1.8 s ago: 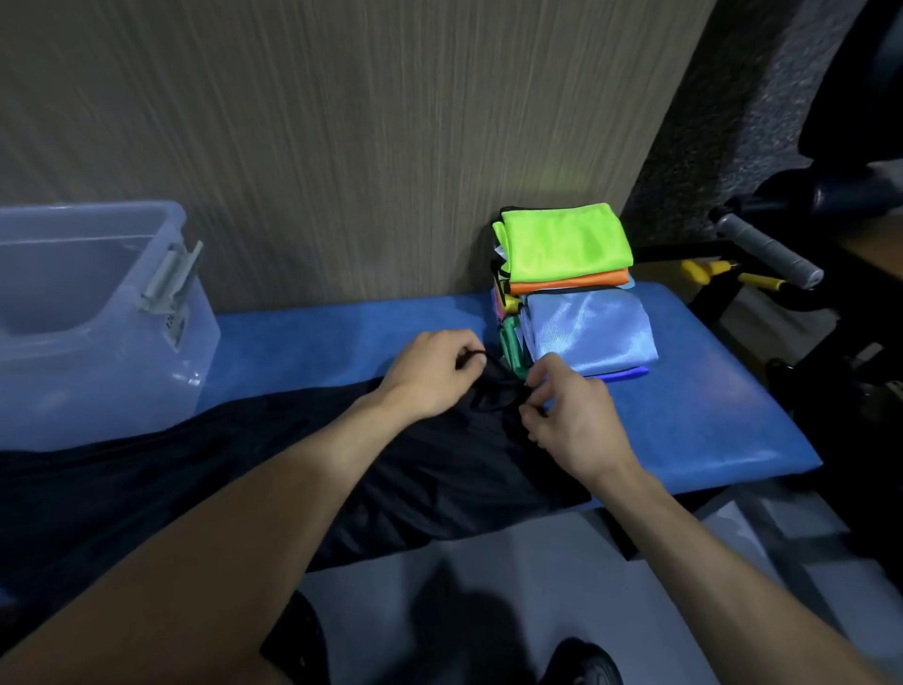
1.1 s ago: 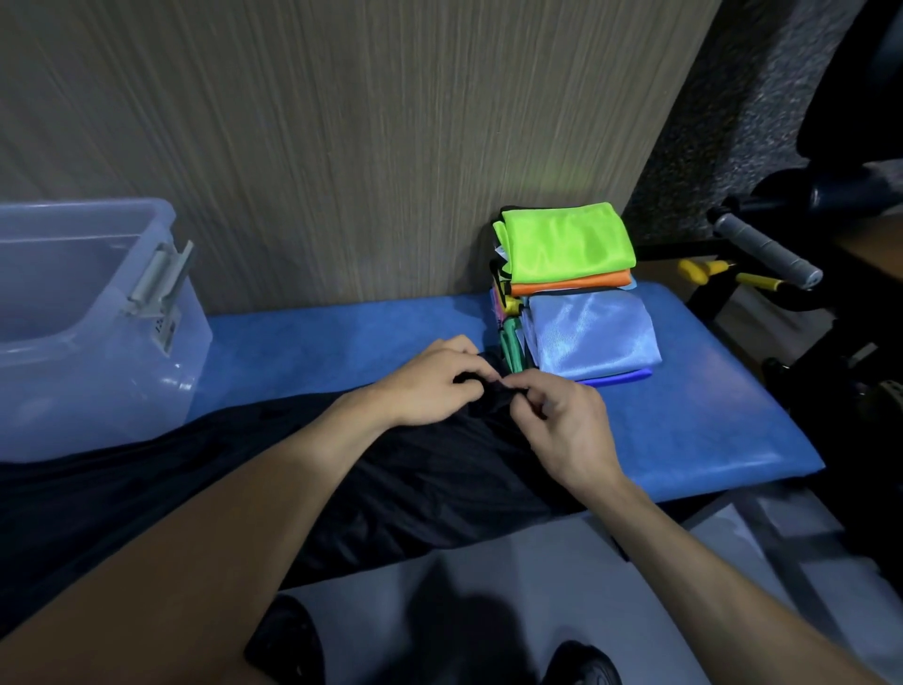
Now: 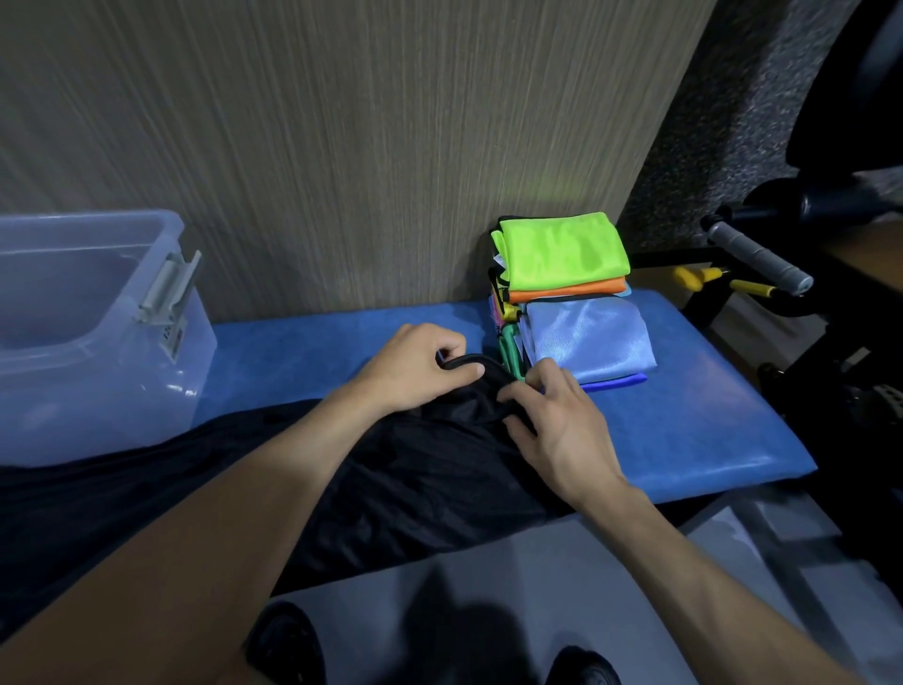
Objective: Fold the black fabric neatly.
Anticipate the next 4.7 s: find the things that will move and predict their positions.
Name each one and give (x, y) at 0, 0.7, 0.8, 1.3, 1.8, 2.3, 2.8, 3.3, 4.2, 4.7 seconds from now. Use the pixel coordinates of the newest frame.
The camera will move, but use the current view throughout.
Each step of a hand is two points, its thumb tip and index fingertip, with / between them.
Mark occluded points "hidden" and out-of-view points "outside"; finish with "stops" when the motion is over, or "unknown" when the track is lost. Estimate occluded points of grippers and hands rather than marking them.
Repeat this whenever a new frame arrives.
left hand: (481, 367)/(436, 371) (490, 392)/(485, 374) (479, 380)/(479, 379) (488, 361)/(477, 374) (475, 352)/(485, 356) (493, 398)/(488, 404) (483, 398)/(479, 398) (477, 361)/(459, 343) (477, 371)/(480, 371) (482, 376)/(489, 352)
right hand: (512, 419)/(505, 394) (501, 376)/(508, 398) (504, 377)/(508, 374) (504, 419)/(537, 427) (496, 408)/(500, 413) (512, 395)/(510, 389) (499, 391)/(510, 389) (504, 415)/(500, 398) (507, 413)/(507, 406) (503, 401)/(505, 397)

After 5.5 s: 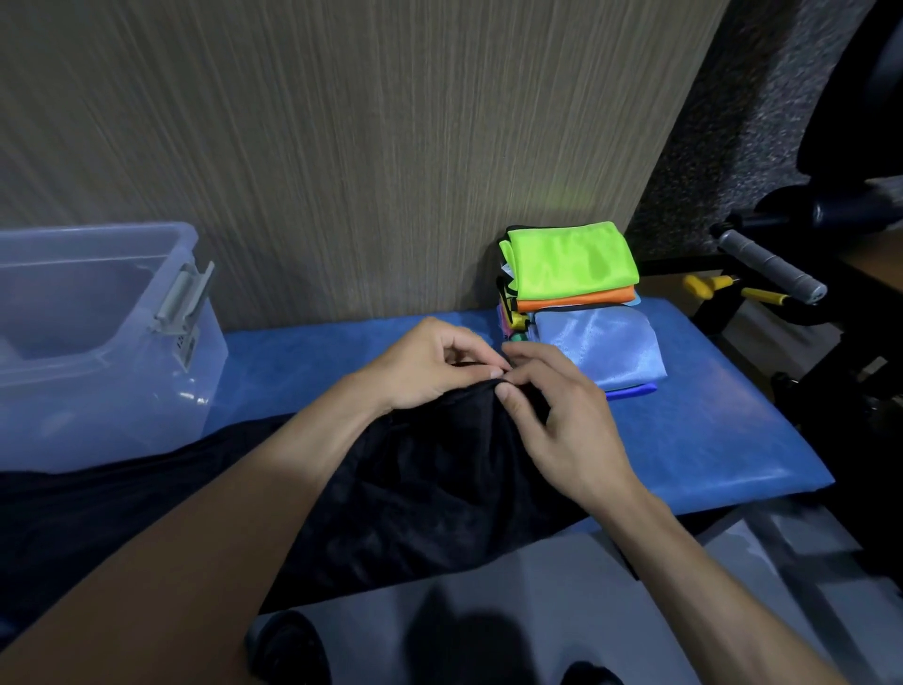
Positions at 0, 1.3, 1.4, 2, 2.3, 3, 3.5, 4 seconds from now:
black fabric: (346, 501) (360, 500) (360, 501) (337, 501) (335, 501) (323, 524) (399, 493) (395, 498)
left hand: (492, 375)/(503, 369) (467, 346)/(479, 347) (474, 345)/(489, 343) (477, 360)/(499, 347) (471, 364)/(500, 339) (350, 500)/(351, 430) (418, 400)/(413, 404) (377, 467)/(374, 435)
right hand: (504, 387)/(503, 387) (506, 410)/(511, 404) (508, 404)/(506, 390) (494, 377)/(498, 368) (500, 371)/(511, 376) (516, 372)/(520, 361) (604, 357)/(603, 359) (568, 328)/(565, 328)

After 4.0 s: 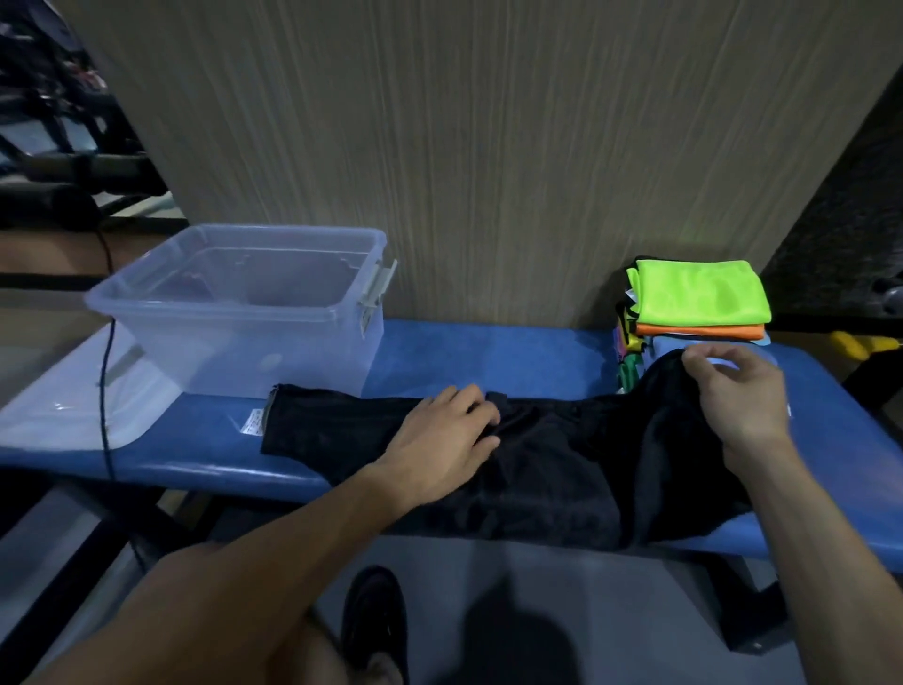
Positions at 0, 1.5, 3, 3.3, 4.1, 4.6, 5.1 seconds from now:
black fabric: (508, 466) (467, 447) (475, 443) (478, 444) (478, 440) (472, 420) (468, 396)
left hand: (499, 435)/(497, 412) (392, 343)/(417, 375) (389, 382)/(398, 369) (421, 389)/(432, 351) (422, 439)/(462, 423) (479, 475)/(479, 429) (438, 334)/(439, 341)
right hand: (689, 350)/(686, 350) (399, 359)/(422, 345) (504, 456)/(502, 427) (521, 512)/(524, 437) (597, 519)/(566, 465) (583, 423)/(575, 438) (587, 324)/(593, 361)

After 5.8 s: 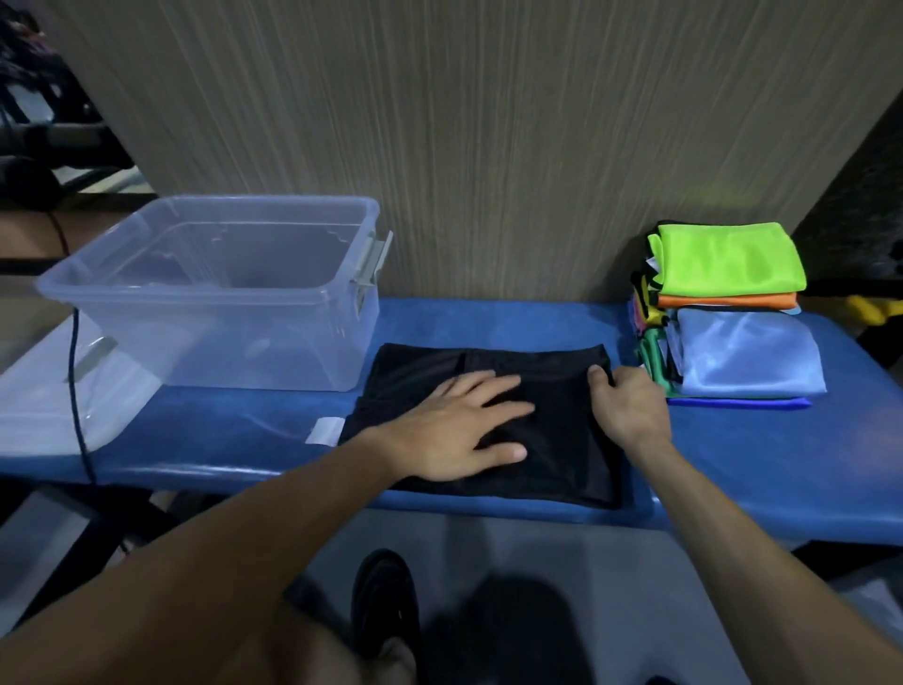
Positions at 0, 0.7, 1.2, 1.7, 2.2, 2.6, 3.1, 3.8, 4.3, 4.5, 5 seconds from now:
black fabric: (494, 421) (503, 423) (521, 425) (519, 424) (503, 431) (459, 425) (436, 415) (450, 403) (451, 415) (453, 428) (457, 421)
left hand: (520, 447)/(529, 402) (526, 405)/(524, 366) (565, 439)/(561, 390) (580, 460)/(582, 403) (496, 402)/(515, 379) (429, 359)/(446, 373) (407, 375)/(426, 377) (419, 517)/(447, 423) (427, 515)/(441, 432) (417, 503)/(433, 443) (419, 443)/(419, 428)
right hand: (599, 365)/(608, 403) (607, 400)/(614, 420) (638, 391)/(640, 389) (625, 386)/(626, 384) (569, 386)/(569, 383) (493, 354)/(493, 351) (420, 376)/(425, 342) (451, 501)/(449, 422) (489, 525)/(466, 447) (517, 515)/(475, 458) (509, 438)/(502, 439)

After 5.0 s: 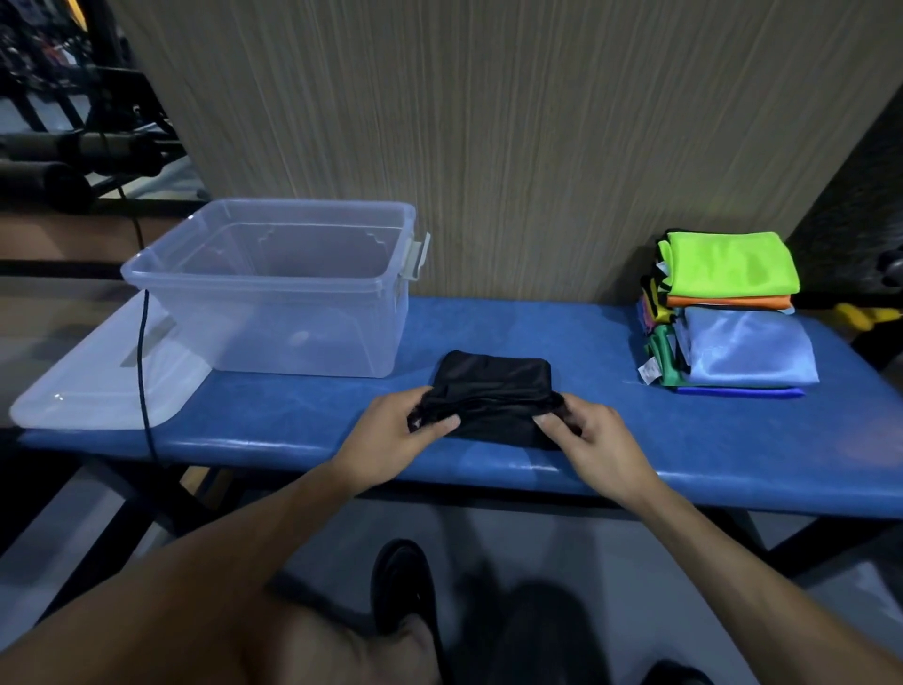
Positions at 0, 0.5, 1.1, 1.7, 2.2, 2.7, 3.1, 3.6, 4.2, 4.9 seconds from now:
black fabric: (491, 400) (502, 397) (494, 397) (509, 396) (548, 393) (728, 365) (761, 334) (751, 333) (734, 336) (754, 332)
left hand: (458, 418)/(456, 406) (468, 372)/(433, 404) (442, 362)/(435, 385) (466, 365)/(450, 373) (538, 379)/(531, 356) (700, 327)/(713, 316) (744, 302)/(735, 291) (737, 359)/(735, 328) (730, 341)/(727, 330) (726, 328)/(725, 283)
right hand: (538, 414)/(531, 416) (542, 372)/(548, 407) (541, 368)/(560, 396) (536, 364)/(558, 394) (576, 353)/(604, 368) (783, 322)/(798, 331) (825, 322)/(842, 307) (821, 336)/(812, 319) (759, 328)/(765, 309) (767, 347)/(769, 375)

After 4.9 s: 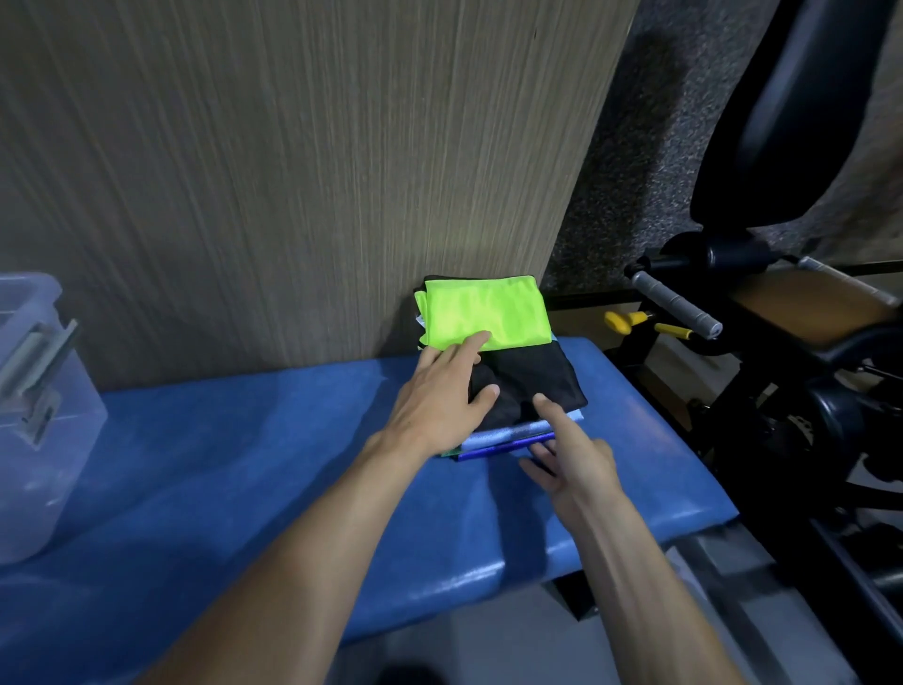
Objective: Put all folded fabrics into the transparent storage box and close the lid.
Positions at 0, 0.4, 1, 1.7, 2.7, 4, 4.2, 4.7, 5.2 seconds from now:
black fabric: (519, 384) (523, 378) (525, 378) (550, 389) (560, 378) (561, 369) (563, 372) (591, 381) (386, 482)
stack of folded blue and green fabrics: (508, 438) (502, 430) (513, 427) (537, 443) (540, 433) (544, 427) (548, 434) (588, 469) outside
left hand: (493, 385)/(486, 333) (495, 368)/(489, 317) (503, 327)/(508, 293) (512, 342)/(513, 294) (478, 353)/(521, 296) (480, 314)/(442, 331) (487, 283)/(480, 248) (589, 309)/(565, 271) (404, 400)/(383, 403)
right hand: (531, 402)/(539, 428) (500, 376)/(502, 395) (509, 386)/(509, 403) (539, 397)/(534, 406) (549, 382)/(536, 385) (554, 374)/(540, 382) (556, 378)/(545, 387) (589, 386)/(579, 395) (399, 479)/(387, 441)

